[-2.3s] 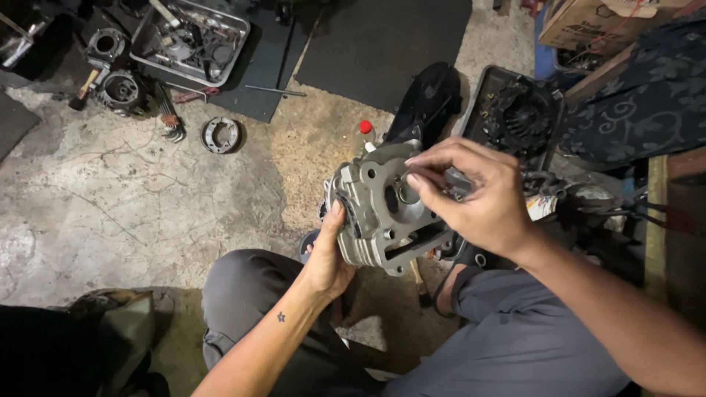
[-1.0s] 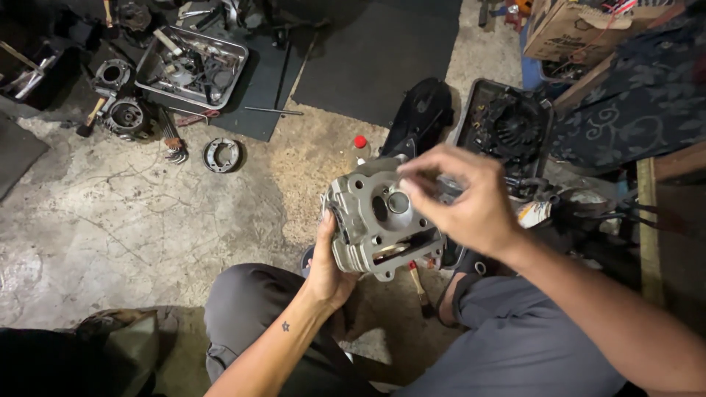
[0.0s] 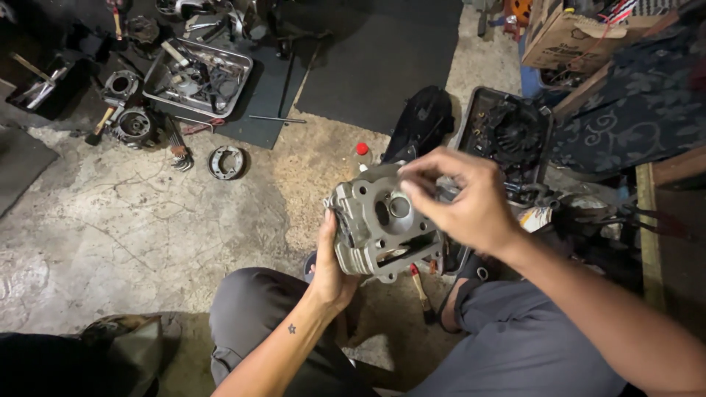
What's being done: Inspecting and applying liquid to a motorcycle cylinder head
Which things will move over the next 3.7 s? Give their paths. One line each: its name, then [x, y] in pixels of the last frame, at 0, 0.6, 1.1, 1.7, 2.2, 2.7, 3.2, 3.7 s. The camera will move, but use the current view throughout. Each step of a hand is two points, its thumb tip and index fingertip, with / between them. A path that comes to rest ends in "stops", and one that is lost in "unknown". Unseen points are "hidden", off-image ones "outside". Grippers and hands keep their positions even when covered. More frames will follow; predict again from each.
small piece of brown sandpaper: [417, 180] hidden hidden hidden [398, 182] [394, 188] [393, 195] [394, 194]
left hand: [318, 209]/[360, 205] [320, 222]/[357, 205] [317, 221]/[348, 205] [314, 219]/[353, 199] [323, 206]/[371, 202] [331, 196]/[382, 214] [334, 194]/[385, 215] [338, 196]/[386, 217]
right hand: [405, 192]/[401, 180] outside unknown

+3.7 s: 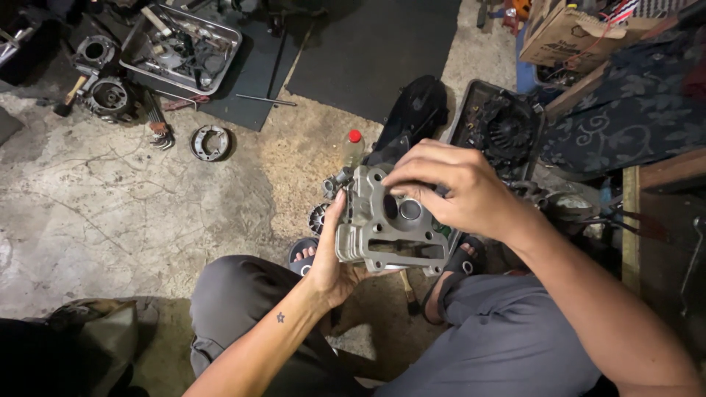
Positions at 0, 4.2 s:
grey metal cylinder head: [390, 218] [375, 197]
left hand: [336, 186]/[383, 209] [302, 190]/[354, 162]
right hand: [393, 185]/[388, 185] [500, 127]/[479, 124]

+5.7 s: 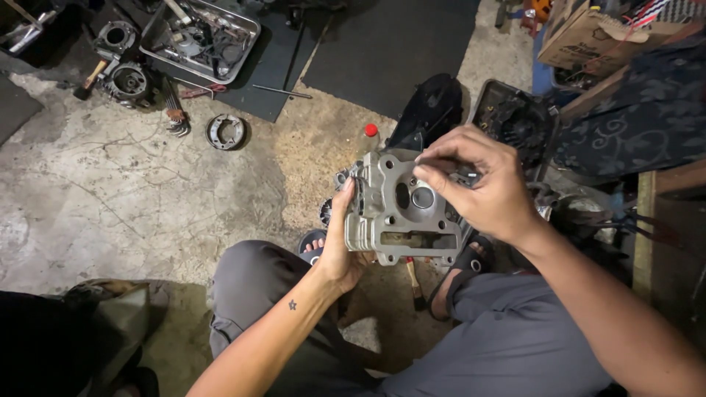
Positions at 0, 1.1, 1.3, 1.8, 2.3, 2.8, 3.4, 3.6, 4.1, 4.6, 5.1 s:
grey metal cylinder head: [404, 210] [403, 209] [402, 208] [404, 212] [410, 219] [412, 217] [413, 218] [413, 219] [413, 221] [411, 220] [397, 214]
small piece of brown sandpaper: [432, 164] [432, 171] [428, 171] [435, 167] [454, 152] [453, 156] [451, 161] [451, 162] [453, 162] [447, 171] [442, 168]
left hand: [341, 176]/[391, 195] [342, 174]/[393, 200] [343, 179]/[387, 200] [347, 193]/[385, 185] [350, 194]/[386, 178] [351, 192]/[387, 179] [355, 191]/[389, 181] [355, 193]/[391, 178] [354, 194]/[390, 178] [351, 199]/[395, 190] [336, 179]/[380, 195]
right hand: [417, 171]/[425, 164] [414, 176]/[422, 170] [413, 175]/[421, 169] [429, 182]/[432, 170] [445, 165]/[457, 149] [444, 167]/[453, 152] [441, 177]/[445, 163] [441, 176]/[446, 166] [445, 175]/[450, 165] [442, 183]/[444, 175] [428, 181]/[431, 164]

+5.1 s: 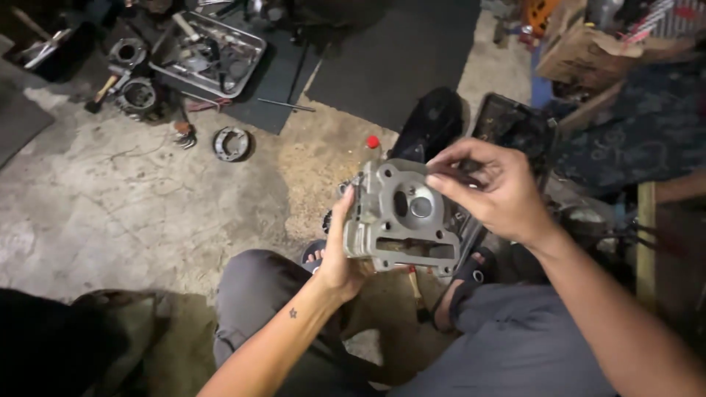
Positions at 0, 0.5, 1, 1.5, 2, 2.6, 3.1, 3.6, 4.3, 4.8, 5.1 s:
small piece of brown sandpaper: [446, 171] [437, 185] [431, 187] [432, 184] [445, 172] [449, 172] [443, 183] [443, 179] [448, 175] [444, 179] [444, 181]
left hand: [343, 181]/[386, 199] [342, 183]/[385, 203] [343, 181]/[383, 198] [342, 188]/[383, 204] [332, 183]/[371, 191] [360, 222]/[369, 205] [357, 226]/[369, 208] [360, 224]/[373, 205] stops
right hand: [432, 184]/[435, 167] [425, 189]/[424, 182] [421, 190]/[420, 186] [421, 186]/[423, 183] [438, 175]/[431, 162] [432, 177]/[433, 166] [426, 184]/[428, 179] [430, 178]/[433, 178] [434, 175]/[436, 174] [432, 179]/[432, 179] [428, 184]/[430, 180]

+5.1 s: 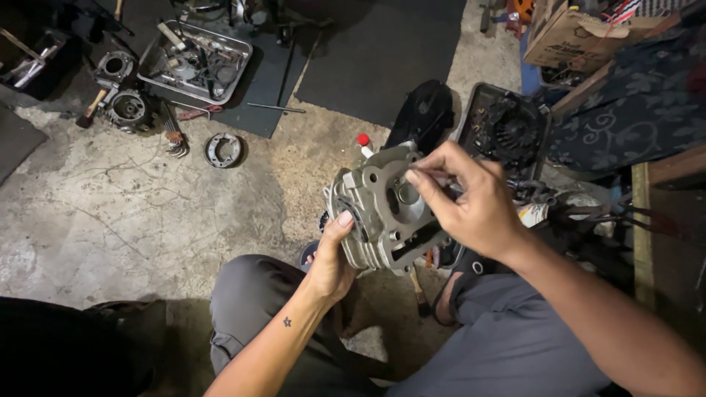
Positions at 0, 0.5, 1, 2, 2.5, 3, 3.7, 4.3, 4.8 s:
left hand: [346, 219]/[359, 198] [343, 216]/[359, 196] [346, 211]/[368, 199] [353, 214]/[366, 197] [333, 211]/[364, 196] [340, 213]/[368, 198] stops
right hand: [412, 177]/[413, 172] [418, 168]/[418, 166] [421, 174]/[419, 170] [418, 176]/[419, 173] [426, 179]/[428, 166] [417, 181]/[420, 177] [421, 173]/[425, 174] [416, 183]/[422, 178] [417, 179]/[423, 176]

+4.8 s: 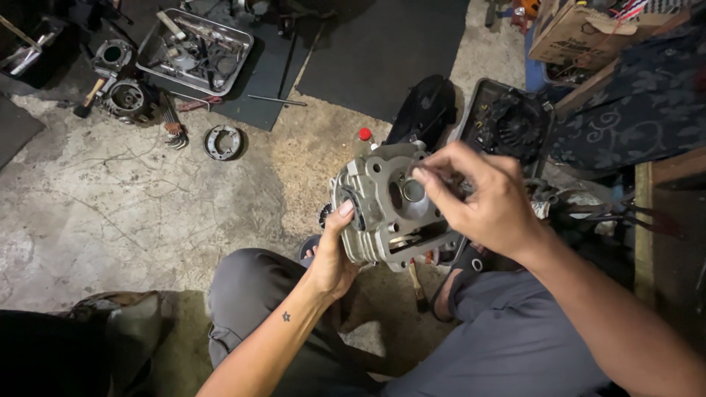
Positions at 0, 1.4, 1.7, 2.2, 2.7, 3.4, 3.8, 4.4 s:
grey metal cylinder head: [395, 205] [398, 205] [392, 201] [390, 208] [392, 210] [392, 210] [389, 208] [383, 194]
small piece of brown sandpaper: [432, 171] [431, 160] [449, 141] [430, 171] [430, 179] [425, 181] [430, 173] [459, 125]
left hand: [346, 209]/[373, 199] [347, 208]/[376, 198] [331, 203]/[371, 191] [327, 205]/[366, 190] [343, 209]/[373, 193] [345, 210]/[374, 198] [343, 210]/[376, 195] [340, 208]/[360, 191]
right hand: [421, 175]/[427, 172] [426, 168]/[432, 163] [449, 148]/[457, 137] [428, 183]/[431, 169] [423, 179]/[430, 176] [418, 186]/[424, 185] [421, 176]/[429, 180] [453, 134]/[457, 104]

